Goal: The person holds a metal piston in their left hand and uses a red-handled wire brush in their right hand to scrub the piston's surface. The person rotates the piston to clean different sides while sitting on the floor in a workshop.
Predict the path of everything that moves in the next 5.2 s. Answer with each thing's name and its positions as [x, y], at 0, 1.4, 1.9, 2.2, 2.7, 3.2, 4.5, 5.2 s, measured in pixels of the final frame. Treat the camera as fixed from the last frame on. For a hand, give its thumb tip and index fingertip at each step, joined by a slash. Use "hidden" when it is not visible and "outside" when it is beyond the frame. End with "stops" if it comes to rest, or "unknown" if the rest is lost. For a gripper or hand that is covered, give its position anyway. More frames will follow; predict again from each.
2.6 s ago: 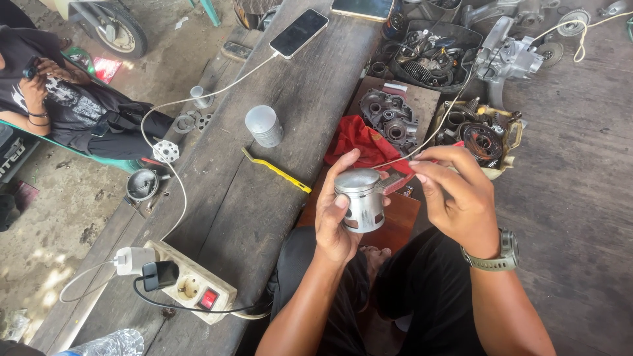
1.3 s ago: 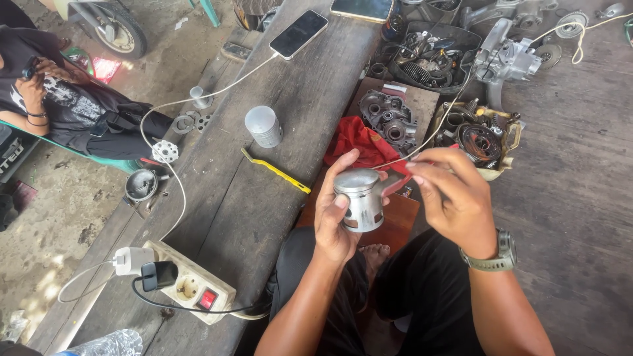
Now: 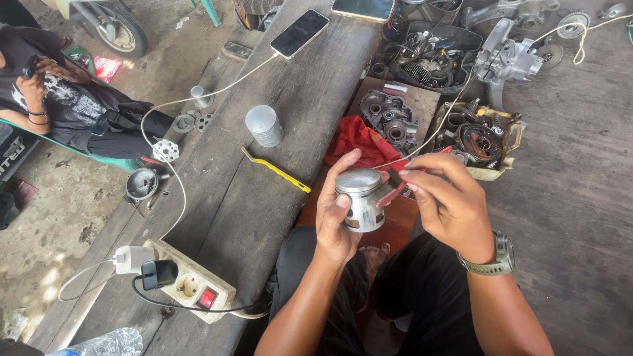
red-handled wire brush: [401, 187] [409, 177] [404, 183] [405, 183] [411, 177] [406, 183] [409, 180] [411, 179]
right hand: [415, 178]/[399, 175] [424, 169]/[410, 164] [417, 176]/[401, 173] [419, 176]/[403, 173] [425, 169]/[410, 164] [420, 175]/[404, 173] [423, 172]/[409, 169] [425, 170]/[409, 166]

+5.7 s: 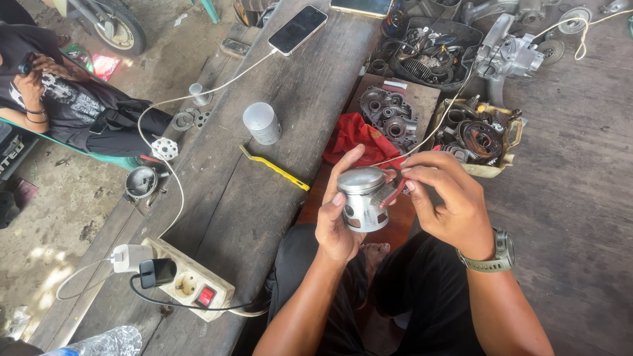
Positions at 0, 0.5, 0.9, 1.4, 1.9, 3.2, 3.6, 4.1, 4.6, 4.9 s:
shiny metal piston with port windows: [363, 199] [363, 198] [365, 198] [366, 194] [364, 193] [379, 189] [376, 190] [378, 190] [374, 192] [372, 191]
red-handled wire brush: [402, 186] [408, 176] [410, 175] [402, 185] [410, 177] [420, 178] [416, 177] [412, 183] [409, 185] [405, 189]
left hand: [341, 200]/[358, 146] [344, 202]/[356, 146] [351, 202]/[357, 146] [349, 194]/[359, 144] [347, 193]/[358, 143] [363, 190]/[366, 146] [356, 188]/[368, 142] [356, 186]/[371, 142] [355, 192]/[370, 146] [356, 194]/[368, 147]
right hand: [411, 177]/[401, 173] [420, 167]/[408, 165] [419, 169]/[409, 166] [411, 178]/[401, 173] [421, 167]/[414, 165] [431, 166]/[420, 167] [427, 165]/[418, 166] [424, 171]/[411, 173] [419, 174]/[408, 174] [417, 178]/[404, 178]

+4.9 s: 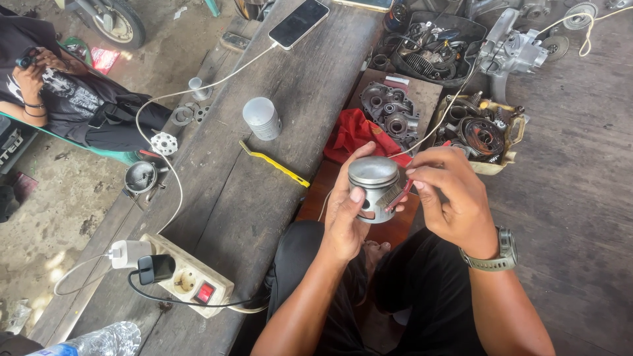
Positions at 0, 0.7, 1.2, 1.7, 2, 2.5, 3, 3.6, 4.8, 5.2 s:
shiny metal piston with port windows: [374, 189] [370, 191] [366, 192] [368, 190] [367, 191] [367, 190] [373, 190] [372, 199] [400, 199] [397, 197]
red-handled wire brush: [408, 187] [409, 184] [413, 177] [412, 179] [413, 177] [412, 176] [414, 178] [422, 183] [444, 188] [437, 194]
left hand: [357, 192]/[370, 143] [355, 191]/[368, 145] [352, 195]/[365, 147] [352, 191]/[364, 142] [352, 190]/[370, 144] [353, 190]/[370, 145] [359, 190]/[377, 144] [362, 198]/[372, 152] [398, 195]/[407, 163] [391, 191]/[402, 159]
right hand: [420, 175]/[406, 176] [421, 172]/[407, 172] [426, 164]/[412, 165] [422, 166]/[410, 166] [424, 168]/[418, 165] [423, 167]/[417, 165] [426, 171]/[418, 165] [437, 179]/[425, 171] [463, 184]/[448, 182] [456, 191]/[441, 185]

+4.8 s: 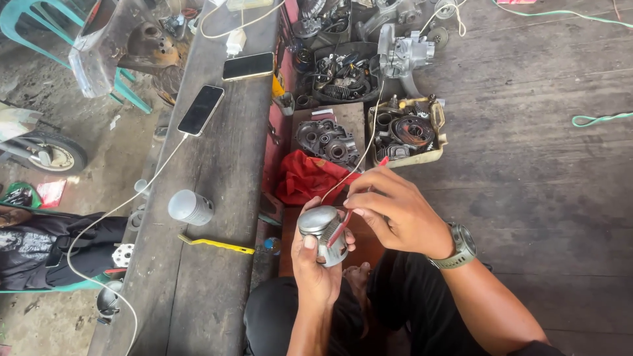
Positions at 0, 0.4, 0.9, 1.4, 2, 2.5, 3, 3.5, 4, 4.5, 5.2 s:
shiny metal piston with port windows: [323, 236] [319, 236] [302, 235] stops
red-handled wire brush: [347, 216] [344, 223] [330, 217] [328, 216] [334, 214] [329, 222] [331, 215] [331, 217] [328, 223] [329, 218] [325, 226]
left hand: [314, 237]/[321, 200] [305, 237]/[317, 198] [284, 237]/[300, 196] [282, 236]/[295, 195] [292, 237]/[302, 194] [289, 239]/[299, 194] stops
right hand: [359, 207]/[350, 208] [356, 215]/[346, 213] [340, 207]/[329, 204] [336, 207]/[325, 208] [341, 205]/[327, 205] [333, 212]/[327, 214] [336, 205]/[331, 206] [335, 205]/[330, 207] [332, 211]/[327, 213] [335, 208]/[330, 209] [331, 214]/[323, 217]

